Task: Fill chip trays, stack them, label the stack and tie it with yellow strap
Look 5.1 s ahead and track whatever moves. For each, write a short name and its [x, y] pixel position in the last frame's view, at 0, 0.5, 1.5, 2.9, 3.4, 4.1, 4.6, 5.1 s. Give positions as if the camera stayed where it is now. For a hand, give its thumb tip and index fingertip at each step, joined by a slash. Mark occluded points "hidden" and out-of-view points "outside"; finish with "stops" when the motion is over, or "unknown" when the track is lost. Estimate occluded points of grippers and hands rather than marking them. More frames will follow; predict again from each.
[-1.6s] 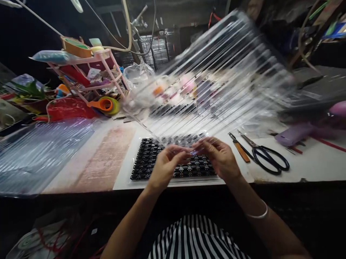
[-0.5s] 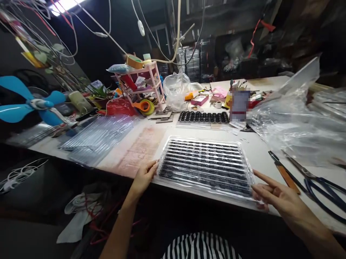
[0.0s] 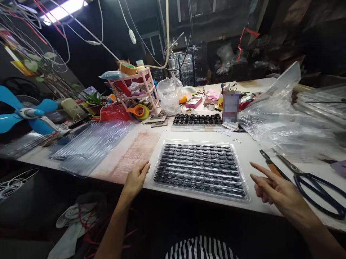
clear ribbed plastic tray lid: [200, 169] [199, 166] [195, 168] [198, 171] [224, 179] [199, 168] [199, 172] [193, 172]
left hand: [150, 164]/[150, 161] [171, 154]/[168, 146] [180, 161]/[181, 150] [159, 172]/[162, 160] unknown
right hand: [251, 176]/[248, 163] [238, 163]/[236, 155] [205, 165]/[206, 148] [228, 172]/[223, 160] [274, 226]/[248, 192] [235, 154]/[240, 167] [203, 165]/[202, 152] [227, 180]/[225, 165]

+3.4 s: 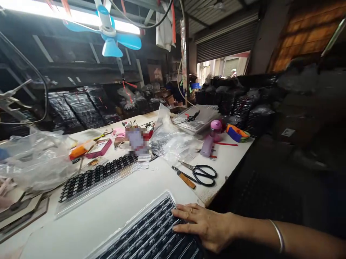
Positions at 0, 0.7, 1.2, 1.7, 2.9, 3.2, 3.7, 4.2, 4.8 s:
clear ribbed plastic tray lid: [151, 241] [119, 257] outside outside outside stops
small white paper label: hidden hidden hidden hidden hidden [141, 160] [145, 161] [161, 211] [170, 208]
right hand: [201, 242]/[174, 231] [152, 196]/[163, 204] [126, 242]/[121, 220] [157, 234]/[151, 214] [144, 193]/[145, 186] [139, 160]/[141, 155] [142, 163]/[144, 160] [162, 202]/[165, 210] [175, 198]/[171, 192]

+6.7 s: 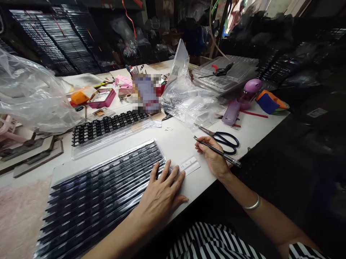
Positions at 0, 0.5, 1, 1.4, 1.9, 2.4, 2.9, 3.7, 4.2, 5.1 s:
black pen: [217, 152] [221, 151] [215, 146] [210, 158] [220, 144] [213, 153] [205, 154] [206, 162] stops
right hand: [199, 144]/[199, 140] [199, 148]/[199, 149] [191, 148]/[194, 154] [185, 159]/[182, 155] [190, 148]/[192, 150] [186, 153]/[185, 150] [181, 162]/[184, 165] stops

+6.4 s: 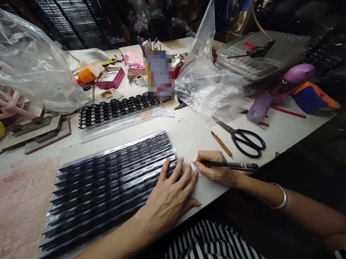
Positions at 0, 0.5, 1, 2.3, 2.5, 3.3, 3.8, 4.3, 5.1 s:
black pen: [226, 165] [227, 163] [230, 158] [230, 162] [231, 161] [231, 161] [234, 160] [233, 164] [236, 155]
right hand: [197, 162]/[202, 168] [198, 160]/[204, 167] [202, 159]/[206, 164] [201, 159]/[206, 165] [201, 159]/[208, 165] [201, 159]/[207, 166] [204, 159]/[210, 165] [204, 159]/[209, 165] [206, 157]/[211, 162]

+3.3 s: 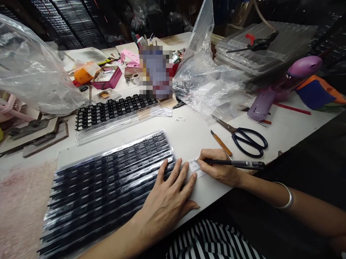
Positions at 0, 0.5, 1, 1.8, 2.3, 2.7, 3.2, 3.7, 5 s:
black pen: [231, 163] [234, 161] [232, 165] [235, 156] [237, 162] stops
right hand: [200, 160]/[205, 167] [203, 160]/[208, 166] [202, 160]/[208, 167] [204, 158]/[210, 164] [205, 159]/[211, 165] [203, 159]/[210, 165] [204, 159]/[211, 166] stops

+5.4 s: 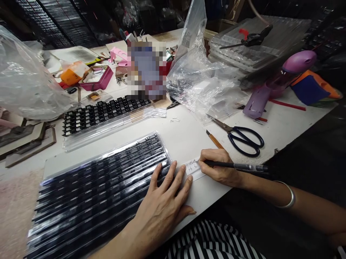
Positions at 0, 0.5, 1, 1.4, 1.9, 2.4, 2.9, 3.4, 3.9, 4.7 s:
black pen: [232, 165] [244, 147] [232, 159] [232, 161] [232, 152] [231, 153] [230, 153] [230, 154] [238, 166] [245, 166]
left hand: [192, 208]/[193, 179] [196, 211]/[194, 180] stops
right hand: [201, 162]/[207, 169] [211, 141]/[210, 143] [202, 150]/[202, 151] [201, 153]/[201, 154] [201, 156]/[206, 163] [201, 157]/[206, 164] [199, 157]/[207, 165] [199, 157]/[204, 164] [202, 166]/[205, 166] [211, 161]/[207, 161]

